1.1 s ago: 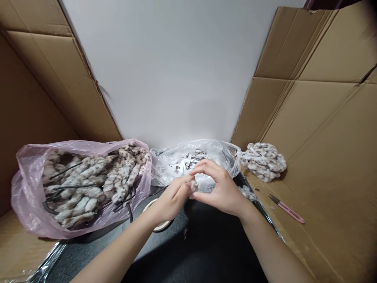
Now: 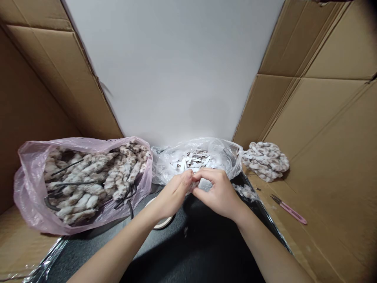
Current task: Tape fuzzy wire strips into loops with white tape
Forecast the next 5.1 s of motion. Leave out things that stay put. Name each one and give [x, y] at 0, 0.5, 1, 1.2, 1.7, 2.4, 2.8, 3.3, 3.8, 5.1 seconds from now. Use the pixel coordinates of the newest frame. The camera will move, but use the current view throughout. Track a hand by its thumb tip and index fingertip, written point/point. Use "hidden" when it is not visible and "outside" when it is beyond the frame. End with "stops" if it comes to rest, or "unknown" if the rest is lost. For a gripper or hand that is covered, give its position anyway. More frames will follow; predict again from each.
white and brown fuzzy wire strip: [192, 182] [197, 179] [201, 182] [196, 181] [193, 180] [196, 182] [194, 181] [193, 183] [192, 183] [194, 178]
left hand: [193, 172]/[192, 189] [197, 177]/[190, 189] [199, 179]/[199, 193] [194, 175]/[194, 186] [192, 173]/[188, 186] [201, 179]/[198, 194] [191, 173]/[187, 188] [192, 173]/[184, 191] [193, 173]/[187, 190] [193, 173]/[180, 190]
right hand: [197, 185]/[192, 188] [200, 180]/[195, 181] [199, 185]/[195, 190] [197, 188]/[195, 169] [199, 177]/[196, 179] [197, 182]/[192, 184] [200, 183]/[199, 171] [195, 181]/[195, 177] [190, 182]/[191, 178] [218, 161]/[208, 157]

